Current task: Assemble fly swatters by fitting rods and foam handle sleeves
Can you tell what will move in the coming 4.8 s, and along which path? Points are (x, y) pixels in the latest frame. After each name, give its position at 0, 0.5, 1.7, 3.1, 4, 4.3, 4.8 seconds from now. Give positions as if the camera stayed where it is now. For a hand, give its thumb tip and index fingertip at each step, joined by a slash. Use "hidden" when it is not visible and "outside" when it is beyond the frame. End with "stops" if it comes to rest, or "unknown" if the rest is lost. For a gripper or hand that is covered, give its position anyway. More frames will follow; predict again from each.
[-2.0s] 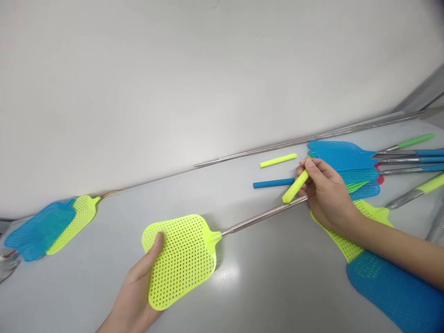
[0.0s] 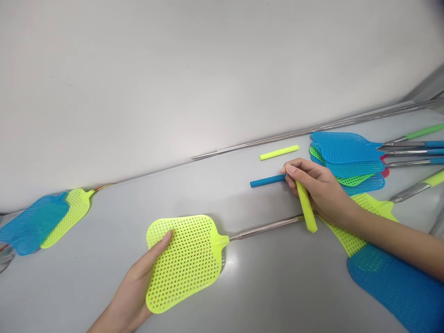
yellow foam handle sleeve: (306, 203) (306, 205) (317, 217) (301, 190) (303, 175) (307, 193) (330, 175)
left hand: (176, 236)/(187, 226) (178, 232)/(190, 223) (177, 235)/(189, 225) (172, 234)/(188, 228) (167, 229)/(191, 225) stops
right hand: (290, 168)/(283, 175) (289, 170)/(282, 176) (283, 177)/(278, 184) (296, 178)/(293, 151) (309, 166)/(301, 136) (297, 170)/(285, 144) (307, 161)/(290, 165)

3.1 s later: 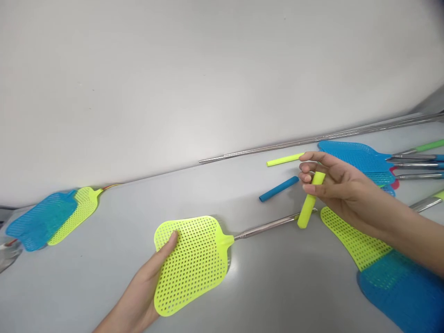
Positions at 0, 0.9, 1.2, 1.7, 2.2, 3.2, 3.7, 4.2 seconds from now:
yellow foam handle sleeve: (312, 199) (313, 183) (317, 202) (342, 186) (323, 195) (310, 206) (307, 204) (307, 202)
left hand: (179, 237)/(195, 232) (175, 232)/(198, 228) (174, 232)/(197, 228) (173, 232)/(197, 230) (175, 232)/(199, 231) (174, 236)/(187, 236) (170, 237)/(183, 235) (176, 237)/(187, 237)
right hand: (307, 186)/(304, 160) (319, 175)/(312, 145) (308, 179)/(295, 152) (319, 170)/(300, 173) (308, 200)/(290, 192) (296, 211)/(281, 209) (292, 207)/(280, 206) (290, 206)/(280, 205)

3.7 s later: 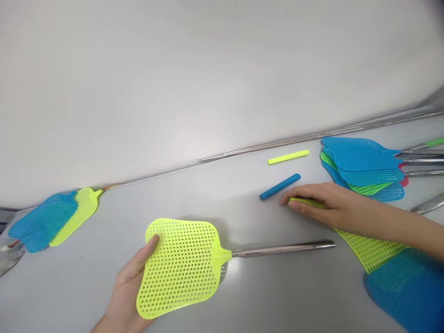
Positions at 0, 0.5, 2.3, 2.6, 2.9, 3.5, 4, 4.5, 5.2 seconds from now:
yellow fly swatter with metal rod: (188, 265) (190, 266) (198, 273) (198, 269) (208, 258) (208, 252) (208, 252) (208, 250) (203, 259)
yellow foam handle sleeve: (309, 203) (309, 201) hidden (303, 198) (303, 200) (295, 196) (299, 176) stops
left hand: (167, 239)/(180, 236) (173, 238)/(184, 238) (183, 255)/(198, 252) (174, 271)/(189, 250) (180, 250)/(192, 238) (179, 247)/(190, 236) (179, 248)/(192, 238) (175, 242)/(198, 233) (171, 249)/(200, 236)

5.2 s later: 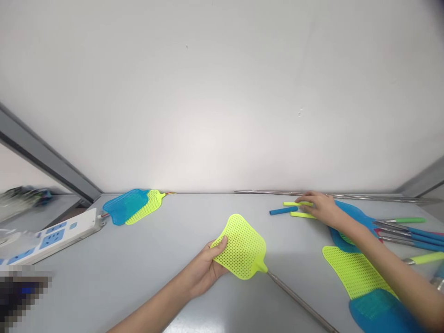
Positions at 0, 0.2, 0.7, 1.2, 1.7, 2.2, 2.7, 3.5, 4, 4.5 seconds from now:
yellow fly swatter with metal rod: (244, 250) (244, 250) (243, 248) (233, 245) (236, 259) (225, 261) (222, 261) (194, 276) (188, 296) (199, 286)
yellow foam handle sleeve: (298, 203) (298, 203) (328, 215) (378, 299) outside (368, 314) (368, 313) (338, 301) (291, 324) (297, 327)
left hand: (227, 237)/(242, 236) (226, 238)/(241, 236) (231, 244)/(242, 237) (227, 239)/(223, 227) (253, 264)/(243, 232) (281, 286)/(274, 290) (278, 281)/(269, 285) (254, 294)/(255, 300) (242, 324)/(252, 332) (262, 320)/(249, 327)
right hand: (302, 203)/(296, 203) (301, 204)/(296, 202) (335, 221)/(329, 219) (370, 304)/(350, 280) outside/(347, 320) (361, 316)/(338, 292) (359, 314)/(337, 294) (330, 295)/(346, 324) (280, 315)/outside (293, 326)/outside

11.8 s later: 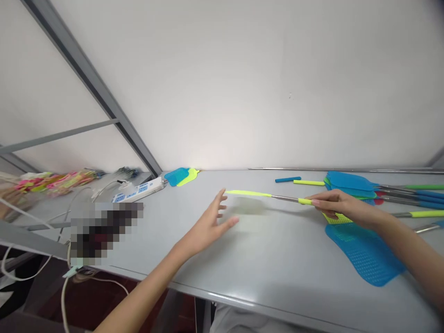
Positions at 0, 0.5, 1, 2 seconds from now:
yellow fly swatter with metal rod: (253, 193) (241, 209) (236, 214) (235, 214)
yellow foam handle sleeve: (316, 203) (312, 214) (302, 218) (299, 217)
left hand: (235, 216)/(227, 191) (231, 193)/(233, 184) (234, 202)/(242, 200) (235, 200)/(240, 201)
right hand: (313, 203)/(306, 208) (301, 214)/(295, 208) (292, 221)/(288, 218) (289, 221)/(287, 220)

